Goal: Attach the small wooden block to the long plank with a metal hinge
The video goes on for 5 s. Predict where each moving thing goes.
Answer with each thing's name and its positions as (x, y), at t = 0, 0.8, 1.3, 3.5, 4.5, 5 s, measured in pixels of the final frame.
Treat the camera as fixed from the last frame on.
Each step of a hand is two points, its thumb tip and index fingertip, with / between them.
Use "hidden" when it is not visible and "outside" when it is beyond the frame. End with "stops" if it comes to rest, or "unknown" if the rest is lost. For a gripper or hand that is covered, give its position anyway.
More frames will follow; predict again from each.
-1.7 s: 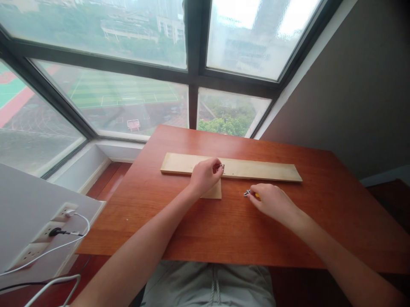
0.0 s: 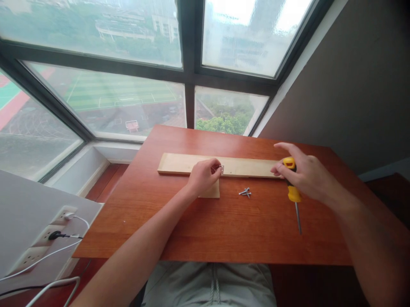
yellow and black screwdriver: (293, 193) (254, 156) (258, 161) hidden (246, 177) (209, 166)
small metal hinge: (222, 170) (230, 183) (176, 169) stops
small square wooden block: (210, 189) (210, 189) (210, 189) (210, 189) (160, 180) (147, 177)
left hand: (221, 170)/(221, 171) (229, 182)/(230, 181) (221, 172)/(224, 169) (251, 205)/(257, 193) (194, 177)/(202, 174) (183, 172)/(189, 170)
right hand: (277, 165)/(273, 148) (261, 163)/(254, 160) (259, 165)/(257, 165) unknown

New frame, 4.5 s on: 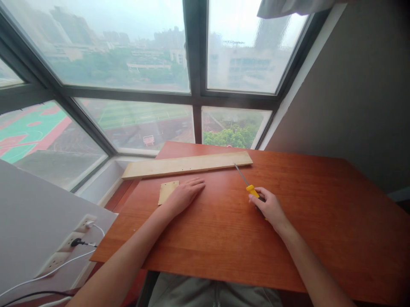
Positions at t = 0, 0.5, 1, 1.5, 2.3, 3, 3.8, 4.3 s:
yellow and black screwdriver: (251, 190) (215, 178) (203, 173) stops
small square wooden block: (168, 192) (157, 189) stops
left hand: (200, 189)/(208, 186) (189, 185)/(195, 182) (186, 181)/(190, 177) (199, 185)/(206, 180) (234, 192)/(235, 192) stops
right hand: (250, 194)/(250, 194) (214, 180)/(215, 185) (200, 171)/(205, 175) (206, 174)/(210, 185) (235, 184)/(233, 190) stops

